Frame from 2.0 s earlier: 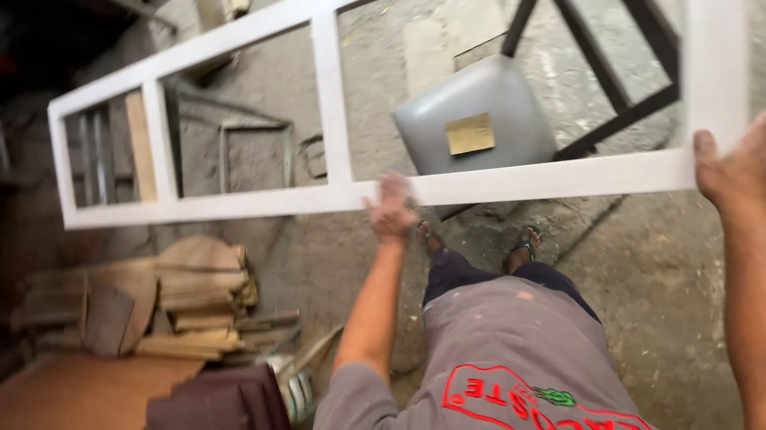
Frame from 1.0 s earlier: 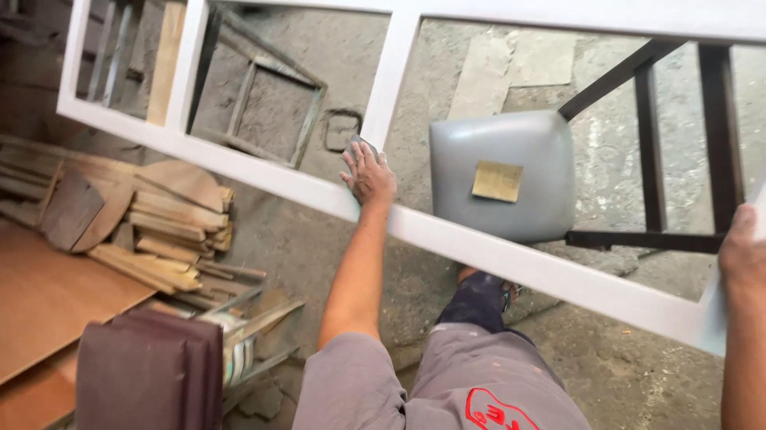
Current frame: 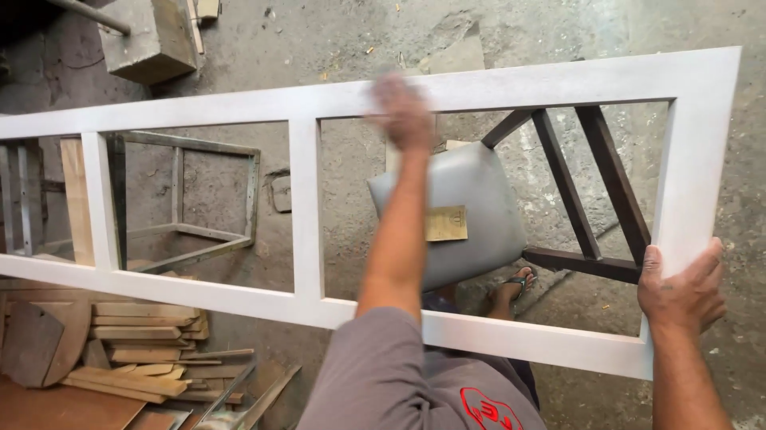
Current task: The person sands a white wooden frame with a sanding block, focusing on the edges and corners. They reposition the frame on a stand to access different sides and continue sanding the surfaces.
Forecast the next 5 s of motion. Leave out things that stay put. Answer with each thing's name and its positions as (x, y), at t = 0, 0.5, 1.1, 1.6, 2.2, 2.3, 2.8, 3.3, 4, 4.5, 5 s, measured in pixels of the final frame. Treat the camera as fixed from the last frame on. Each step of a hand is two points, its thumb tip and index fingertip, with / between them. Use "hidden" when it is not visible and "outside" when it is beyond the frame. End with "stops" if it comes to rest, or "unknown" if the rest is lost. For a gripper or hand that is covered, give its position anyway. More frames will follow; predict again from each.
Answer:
gray sandpaper piece: (390, 88) (333, 108) (323, 112) (389, 94) (386, 96) (334, 106) (476, 83) (453, 82) (617, 61) (566, 90) (402, 93)
left hand: (416, 87)/(386, 71) (353, 111)/(331, 100) (340, 116)/(324, 106) (398, 113)/(389, 78) (397, 123)/(390, 92) (354, 107)/(333, 100) (497, 108)/(479, 74) (470, 92)/(456, 65) (621, 103)/(632, 59) (564, 122)/(580, 92) (408, 116)/(399, 78)

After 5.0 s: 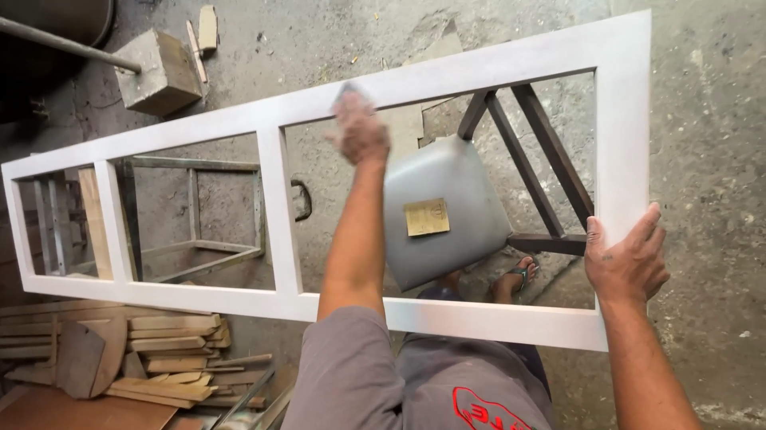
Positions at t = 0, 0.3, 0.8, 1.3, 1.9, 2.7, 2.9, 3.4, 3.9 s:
gray sandpaper piece: (351, 98) (336, 102) (531, 65) (501, 61) (516, 62) (384, 86) (592, 56) (469, 72) (428, 82)
left hand: (359, 118)/(346, 84) (343, 117)/(337, 90) (536, 95)/(545, 53) (506, 90)/(507, 52) (529, 84)/(518, 47) (403, 83)/(383, 76) (613, 91)/(614, 54) (471, 104)/(484, 71) (436, 109)/(438, 79)

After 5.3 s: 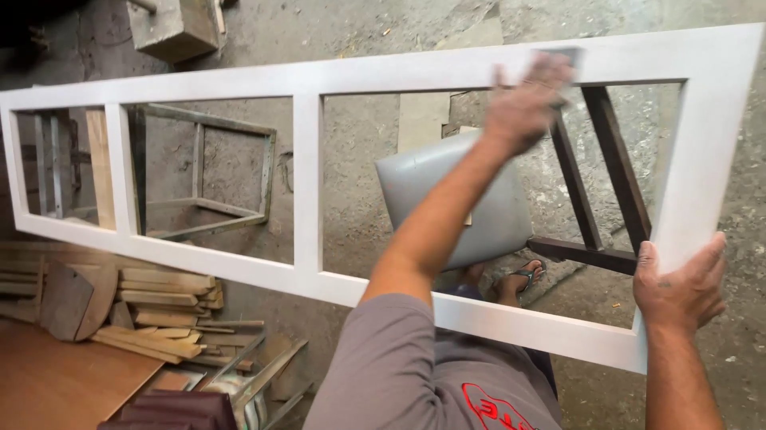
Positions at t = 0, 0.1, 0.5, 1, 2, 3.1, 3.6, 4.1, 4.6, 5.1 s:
gray sandpaper piece: (557, 66) (431, 61) (408, 59) (717, 42) (547, 38) (478, 64) (589, 50) (660, 48) (593, 66) (667, 57)
left hand: (570, 100)/(570, 63) (440, 92)/(439, 48) (418, 82)/(415, 51) (737, 88)/(743, 49) (562, 66)/(553, 27) (485, 97)/(485, 60) (587, 82)/(610, 45) (684, 90)/(686, 51) (614, 97)/(613, 65) (671, 95)/(690, 55)
right hand: (649, 247)/(725, 237) (648, 245)/(726, 235) (647, 240)/(727, 231) (650, 241)/(729, 233) (641, 247)/(715, 232) (634, 255)/(711, 237) (635, 248)/(713, 230) (631, 255)/(708, 235) (635, 248)/(713, 232) (631, 252)/(706, 234)

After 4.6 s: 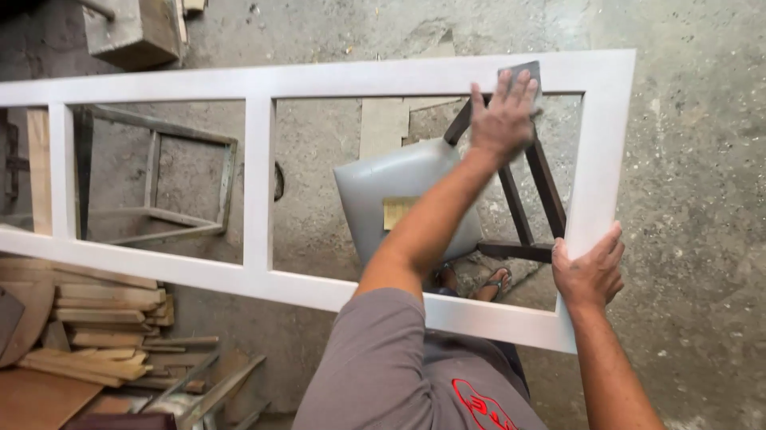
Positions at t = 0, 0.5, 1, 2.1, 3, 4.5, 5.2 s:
gray sandpaper piece: (519, 80) (578, 74) (486, 67) (382, 71) (481, 64) (326, 313) (394, 422)
left hand: (537, 107)/(536, 80) (582, 107)/(596, 74) (500, 86)/(491, 48) (405, 75)/(382, 61) (483, 93)/(491, 58) (338, 328)/(323, 314) outside
right hand: (560, 241)/(622, 225) (557, 245)/(616, 226) (559, 243)/(619, 227) (557, 240)/(618, 222) (557, 241)/(619, 224) (532, 291)/(548, 256) (530, 326)/(528, 293)

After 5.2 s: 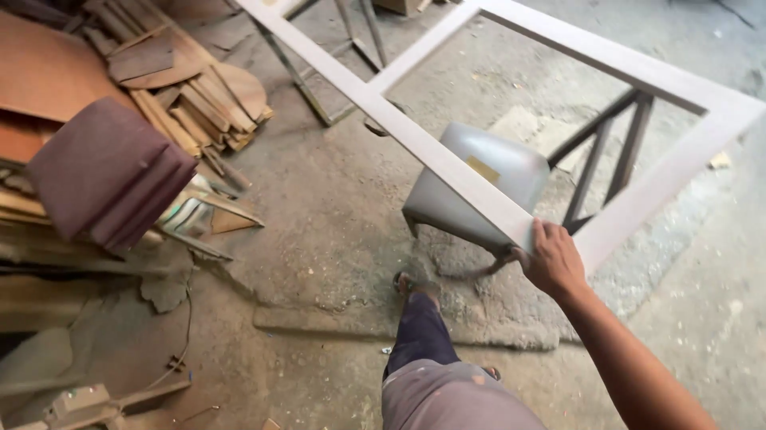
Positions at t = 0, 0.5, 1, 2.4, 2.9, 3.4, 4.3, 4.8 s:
gray sandpaper piece: (340, 264) (310, 349) (302, 413) (336, 160) (431, 167) (364, 86) (406, 129) (363, 179)
left hand: (335, 408)/(331, 406) (307, 349)/(314, 361) (305, 413)/(307, 425) (322, 151)/(336, 158) (408, 132)/(432, 160) (364, 91)/(362, 77) (385, 136)/(386, 134) unknown
right hand: (515, 253)/(537, 220) (510, 249)/(529, 217) (544, 285)/(558, 249) (463, 221)/(488, 193) (449, 175)/(452, 179) (543, 207)/(575, 197) (577, 247)/(628, 249) (412, 189)/(439, 159)

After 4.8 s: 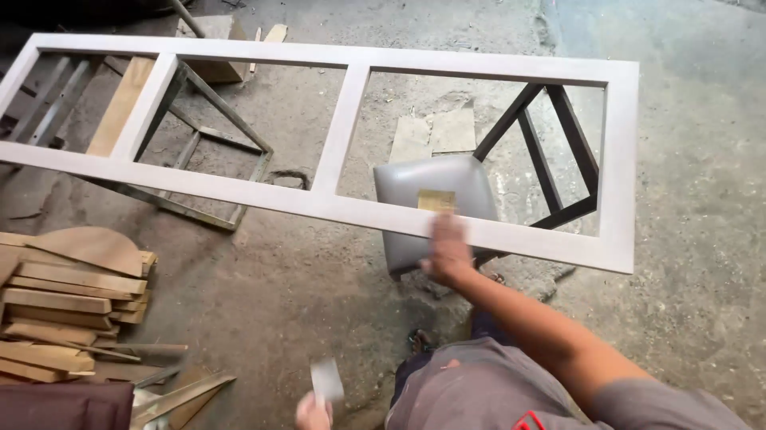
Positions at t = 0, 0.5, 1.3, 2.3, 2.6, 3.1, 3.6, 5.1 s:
gray sandpaper piece: (370, 286) (353, 347) (388, 228) (331, 415) outside (333, 281) (465, 227) (468, 348)
right hand: (424, 265)/(432, 225) (434, 256)/(430, 221) (549, 274)/(583, 238) (420, 246)/(414, 203) (372, 242)/(356, 212) (559, 262)/(574, 228) (593, 271)/(624, 239) (620, 257)/(582, 233)

